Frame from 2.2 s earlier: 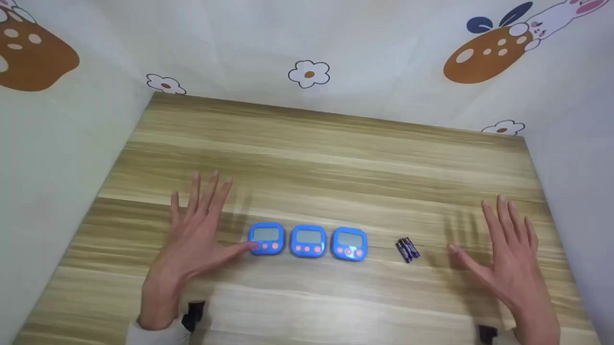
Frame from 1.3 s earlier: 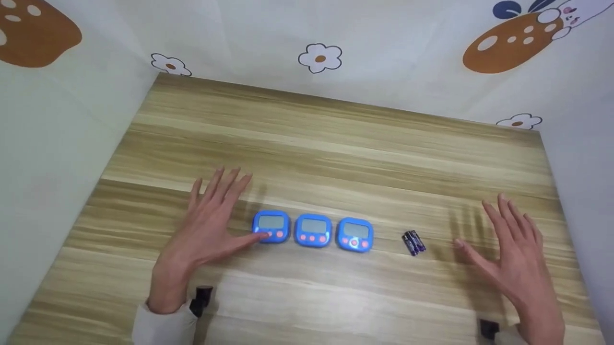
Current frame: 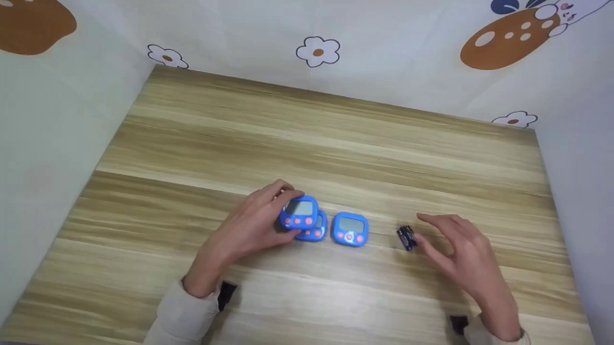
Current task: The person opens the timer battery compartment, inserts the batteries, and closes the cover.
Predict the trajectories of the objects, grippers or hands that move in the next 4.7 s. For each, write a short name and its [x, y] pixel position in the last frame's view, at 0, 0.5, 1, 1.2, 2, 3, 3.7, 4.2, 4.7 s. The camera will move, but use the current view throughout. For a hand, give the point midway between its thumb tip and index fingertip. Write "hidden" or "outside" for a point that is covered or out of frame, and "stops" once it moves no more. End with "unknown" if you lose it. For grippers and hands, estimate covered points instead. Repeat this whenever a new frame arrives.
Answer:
blue digital timer: [299, 213] [349, 226] [370, 233] stops
left hand: [297, 218] [347, 228] [367, 235] [367, 236] [364, 240] [364, 242] stops
right hand: [414, 231] [381, 236] [376, 239] [377, 240] [376, 243] stops

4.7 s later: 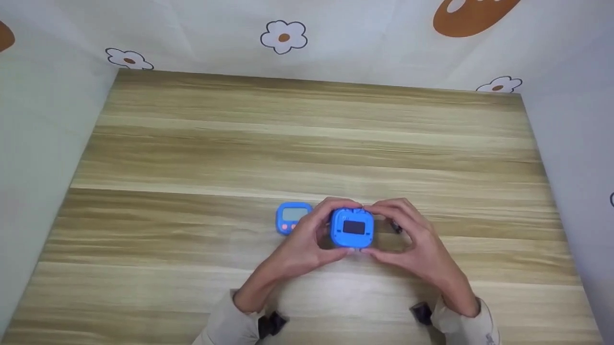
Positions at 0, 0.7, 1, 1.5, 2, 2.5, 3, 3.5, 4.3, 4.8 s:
blue digital timer: [352, 228] [354, 225] [353, 224] [351, 223] [351, 225] [343, 233] [343, 235] [343, 236] [340, 236] [341, 229]
blue battery cover: [352, 241] [358, 239] [363, 234] [364, 224] [364, 226] [357, 233] [357, 235] [356, 237] [360, 236] [381, 221]
right hand: [365, 233] [371, 230] [374, 229] [364, 230] [363, 232] [356, 239] [355, 240] [354, 243] [358, 242] [380, 226]

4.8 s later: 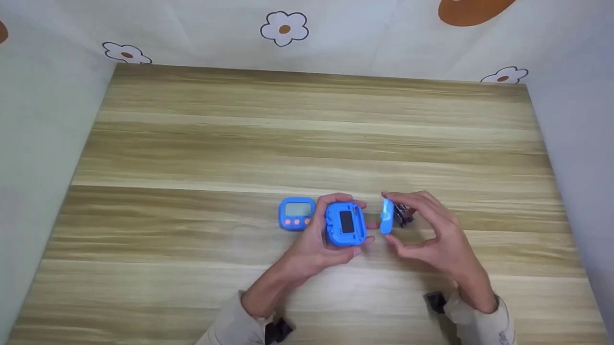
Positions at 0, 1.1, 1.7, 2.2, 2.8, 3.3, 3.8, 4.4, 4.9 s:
blue battery cover: [387, 217] [422, 219] [420, 213] stops
dark AAA battery: [408, 214] [408, 214] [408, 214] [405, 213] [365, 230] [360, 227] [360, 228] [358, 224] [354, 223]
right hand: [384, 222] [420, 221] [402, 217] [403, 217] [366, 236] [362, 233] [363, 228] [360, 227] [357, 228]

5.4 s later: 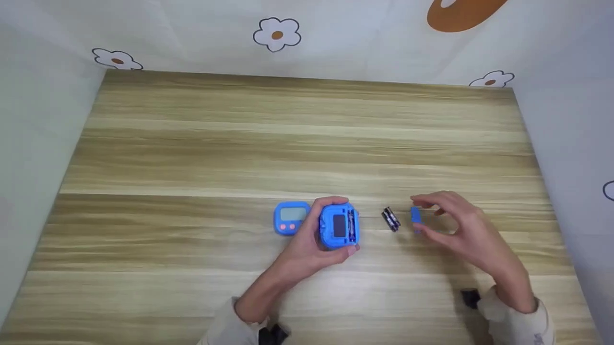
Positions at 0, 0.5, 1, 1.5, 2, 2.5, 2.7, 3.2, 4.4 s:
blue battery cover: [415, 218] [416, 219] [416, 221] [379, 228] [356, 229] [351, 227] [351, 227] [355, 231] [352, 247]
right hand: [408, 218] [412, 224] [413, 225] [378, 233] [354, 235] stops

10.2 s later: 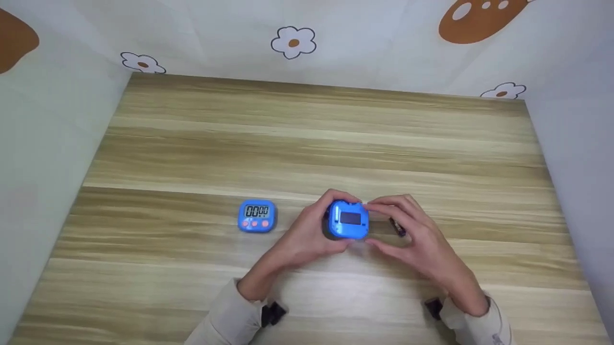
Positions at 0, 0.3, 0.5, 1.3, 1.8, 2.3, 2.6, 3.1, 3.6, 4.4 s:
blue digital timer: [348, 220] [350, 221] [352, 223] [355, 224] [353, 228] [349, 230] [350, 232] [349, 234] [346, 233] [353, 227]
blue battery cover: [348, 233] [350, 235] [352, 236] [369, 226] [366, 229] [362, 232] [363, 232] [362, 234] [365, 234] [372, 227]

